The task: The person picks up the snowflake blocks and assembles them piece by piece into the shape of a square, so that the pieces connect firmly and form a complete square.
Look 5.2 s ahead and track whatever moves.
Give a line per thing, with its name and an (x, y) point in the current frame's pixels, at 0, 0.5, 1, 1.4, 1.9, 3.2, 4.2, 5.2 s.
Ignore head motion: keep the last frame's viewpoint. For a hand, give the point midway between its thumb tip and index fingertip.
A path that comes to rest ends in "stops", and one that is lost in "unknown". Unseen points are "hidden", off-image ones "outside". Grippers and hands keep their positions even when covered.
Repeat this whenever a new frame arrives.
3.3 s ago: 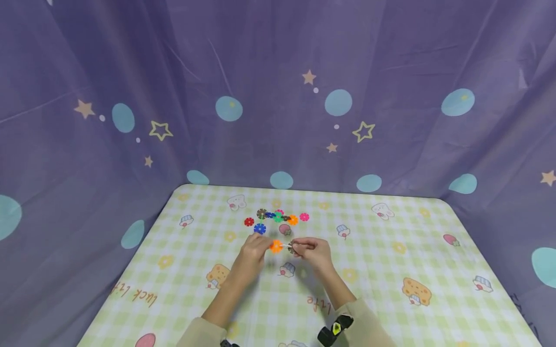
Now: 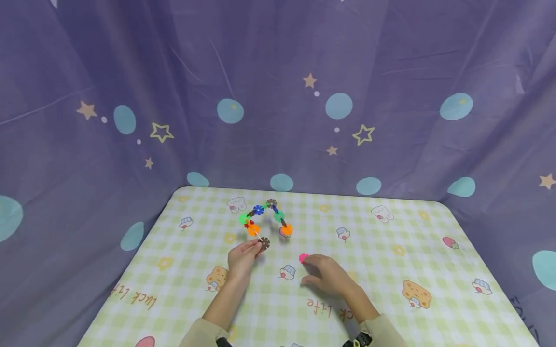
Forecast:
multicolored snowflake block assembly: (266, 219) (274, 222) (276, 226) (279, 229) (283, 227) (283, 224) (252, 204) (257, 210)
pink snowflake block: (304, 258) (304, 257) (301, 256) (291, 246) (286, 246) (278, 243) (252, 217) (257, 225)
red snowflake block: (249, 225) (249, 225) (249, 225) (249, 225) (249, 225) (249, 225) hidden (286, 254)
left hand: (254, 242) (260, 244) (264, 247) (266, 246) (266, 245) (262, 242) (237, 220) (241, 226)
right hand: (296, 269) (297, 257) (297, 255) (287, 245) (282, 243) (274, 242) (257, 231) (274, 254)

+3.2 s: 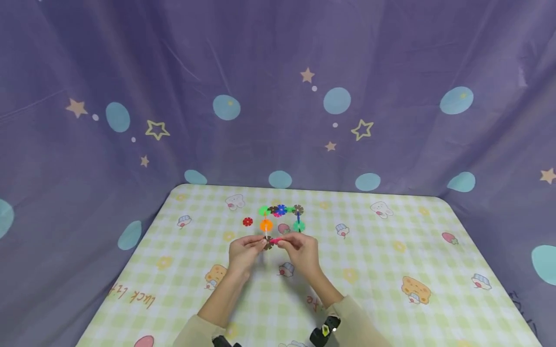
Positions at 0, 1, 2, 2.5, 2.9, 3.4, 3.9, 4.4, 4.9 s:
multicolored snowflake block assembly: (281, 222) (250, 202) (255, 208) (263, 215) (275, 222) (280, 225) (278, 227) (284, 228) (286, 225)
pink snowflake block: (276, 241) (251, 215) (256, 223) (263, 229) (274, 235) (278, 239) (279, 239) stops
red snowflake block: (248, 222) hidden (284, 252) (288, 258) (298, 263) (295, 247) (294, 240) stops
left hand: (260, 240) (235, 218) (239, 224) (246, 231) (257, 236) (262, 239) (263, 240) stops
right hand: (272, 240) (255, 229) (273, 252) (279, 259) (288, 264) (289, 244) (290, 235) (287, 239) (285, 236)

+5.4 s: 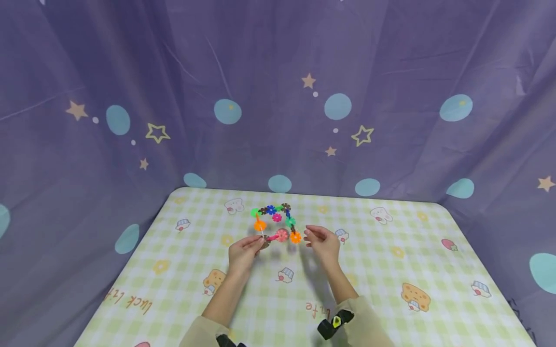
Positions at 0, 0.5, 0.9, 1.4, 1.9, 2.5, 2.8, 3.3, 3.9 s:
multicolored snowflake block assembly: (275, 223) (262, 213) (263, 213) (265, 221) (266, 223) (268, 225) (269, 226) (273, 229) (281, 234)
pink snowflake block: (273, 238) (263, 228) (263, 227) (264, 234) (265, 236) (267, 238) (268, 239) (270, 241) (275, 244)
red snowflake block: (282, 234) (271, 225) (271, 223) (272, 232) (274, 234) (275, 236) (276, 236) (279, 238) (285, 242)
pink snowflake block: (277, 218) (277, 218) (276, 218) (297, 242) (301, 254) (301, 252) (304, 256) (304, 259) (296, 242)
left hand: (257, 238) (246, 229) (245, 228) (248, 234) (249, 237) (250, 239) (251, 239) (254, 240) (259, 242)
right hand: (298, 230) (277, 238) (269, 235) (288, 256) (295, 255) (292, 252) (295, 256) (296, 256) (291, 240)

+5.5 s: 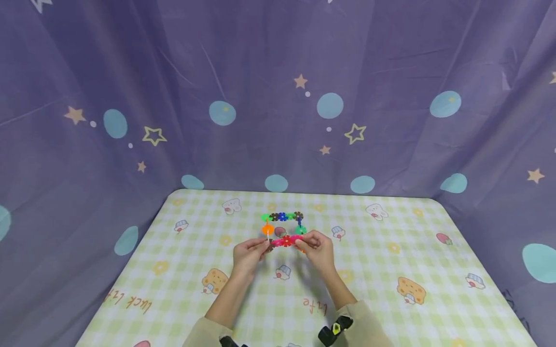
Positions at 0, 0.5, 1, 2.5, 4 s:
pink snowflake block: (296, 239) (291, 238) (290, 240) (287, 246) (291, 241)
left hand: (262, 241) (258, 238) (255, 237) (284, 244) (285, 240)
right hand: (291, 240) (298, 232) (296, 242) stops

